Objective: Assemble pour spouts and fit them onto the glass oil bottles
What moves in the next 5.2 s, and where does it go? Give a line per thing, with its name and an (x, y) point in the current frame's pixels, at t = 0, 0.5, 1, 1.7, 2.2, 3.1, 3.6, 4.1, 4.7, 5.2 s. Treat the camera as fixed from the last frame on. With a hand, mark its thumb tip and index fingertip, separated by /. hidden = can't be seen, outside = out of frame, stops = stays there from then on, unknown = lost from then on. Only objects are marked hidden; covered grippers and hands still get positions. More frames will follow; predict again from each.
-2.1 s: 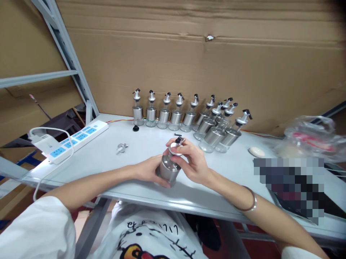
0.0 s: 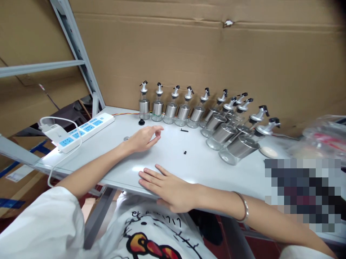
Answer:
silver pour spout body: (127, 139) (127, 139) (132, 139) (172, 148) (175, 150) (175, 150) (176, 151) (177, 152) (174, 149) (175, 150)
small black spout cap: (185, 153) (185, 153) (185, 153) (185, 153) (185, 153) (185, 153) (185, 153) (186, 153) (181, 147) (177, 148)
left hand: (158, 137)/(162, 131) (132, 130)/(129, 131) (138, 144)/(138, 137) (172, 159)/(172, 155) (169, 154)/(175, 159) (172, 162)/(181, 159) (173, 165)/(179, 161) (174, 168)/(180, 161) (175, 166)/(177, 158) (174, 167)/(177, 160)

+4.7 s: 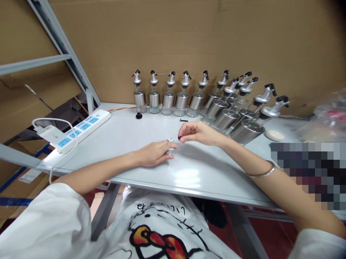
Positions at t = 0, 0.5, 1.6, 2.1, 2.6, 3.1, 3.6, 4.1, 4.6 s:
silver pour spout body: (171, 141) (172, 142) (172, 142) (173, 144) (173, 146) (175, 148) (175, 149) (173, 143) (172, 144)
small black spout cap: (180, 138) (175, 139) (175, 140) (176, 142) (177, 144) (178, 147) (177, 144) (176, 141) hidden
left hand: (174, 158)/(177, 150) (174, 159)/(176, 151) (173, 160)/(176, 153) (173, 160)/(177, 154) (173, 163)/(178, 155) (174, 166)/(178, 158) (174, 167)/(178, 159) (175, 161)/(176, 154) (174, 160)/(175, 153)
right hand: (180, 141)/(178, 138) (176, 142)/(176, 138) (175, 143)/(177, 140) (173, 139)/(177, 143) (179, 146)/(169, 143) (179, 148)/(172, 147) (178, 149)/(172, 149) (178, 140)/(176, 143) (176, 142)/(174, 144)

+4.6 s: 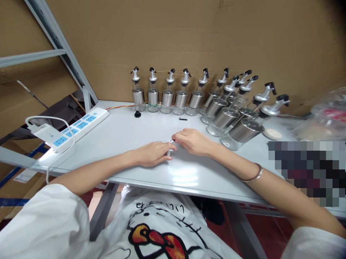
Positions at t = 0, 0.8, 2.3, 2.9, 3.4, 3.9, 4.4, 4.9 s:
silver pour spout body: (171, 142) (173, 150) (169, 148) (175, 146) (177, 135) (176, 140) (176, 143) (177, 147)
black ribbed spout stopper: (138, 114) (138, 114) (165, 141) (168, 140) (168, 135) (169, 140) (169, 142) (171, 147)
left hand: (173, 159)/(174, 152) (163, 142)/(169, 132) (162, 135)/(162, 132) (167, 143)/(168, 138) (168, 141)/(164, 134) (170, 147)/(167, 139) (171, 148)/(169, 143) (173, 152)/(172, 149)
right hand: (175, 141)/(173, 143) (169, 143)/(176, 150) (169, 141)/(170, 147) (174, 137)/(176, 143) (180, 132)/(179, 135) (177, 142)/(178, 140) (179, 147)/(177, 150) (177, 147)/(181, 147)

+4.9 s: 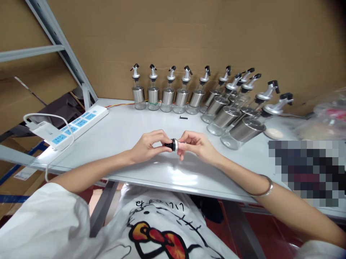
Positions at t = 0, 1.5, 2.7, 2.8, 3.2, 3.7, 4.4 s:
left hand: (172, 151)/(172, 148) (175, 155)/(172, 142) (171, 157)/(170, 145) (172, 153)/(170, 141) (174, 152)/(170, 143) (173, 151)/(172, 144) (173, 152)/(178, 141)
right hand: (177, 146)/(181, 146) (173, 155)/(171, 148) (172, 160)/(173, 149) (173, 155)/(175, 145) (173, 152)/(179, 146) (173, 152)/(179, 147) (176, 146)/(176, 147)

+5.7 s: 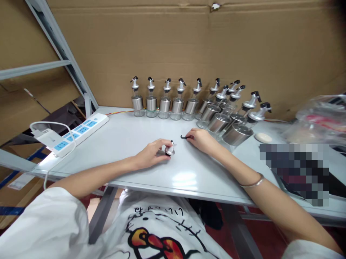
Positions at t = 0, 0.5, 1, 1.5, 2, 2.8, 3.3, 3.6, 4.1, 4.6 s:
black spout lever: (185, 137) (174, 138) (173, 141) (173, 142) (175, 146) (178, 150) (176, 144) (175, 144) (172, 140) (169, 141)
left hand: (170, 157)/(172, 148) (170, 158)/(169, 133) (171, 159)/(170, 134) (170, 158)/(172, 139) (170, 158)/(175, 142) (171, 161)/(177, 147) (170, 159)/(175, 143) (170, 159)/(174, 141) (171, 157)/(172, 134) (170, 157)/(169, 143)
right hand: (189, 138)/(185, 139) (177, 141)/(177, 142) (176, 145)/(178, 144) (176, 146)/(178, 147) (177, 150)/(172, 148) (178, 157)/(173, 152) (175, 151)/(171, 150) (174, 150)/(172, 151) (173, 150)/(172, 138) (173, 153)/(168, 143)

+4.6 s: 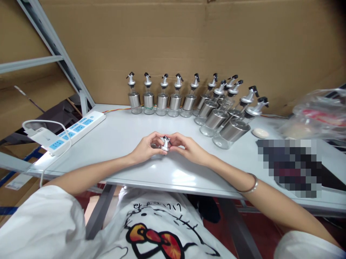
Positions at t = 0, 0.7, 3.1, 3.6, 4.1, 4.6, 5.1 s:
silver pour spout body: (165, 145) (166, 145) (205, 107) (192, 112) (187, 114) (188, 116) (186, 118)
black ribbed spout stopper: hidden hidden (194, 113) (185, 118) (185, 124) stops
black spout lever: (166, 138) (167, 138) (219, 100) (201, 103) (191, 103) (191, 105) (188, 107)
right hand: (170, 149)/(165, 140) (166, 155)/(167, 148) (198, 116)/(200, 107) (192, 118)/(188, 109) (192, 119)/(179, 115) (192, 120)/(180, 116) (190, 123)/(179, 119)

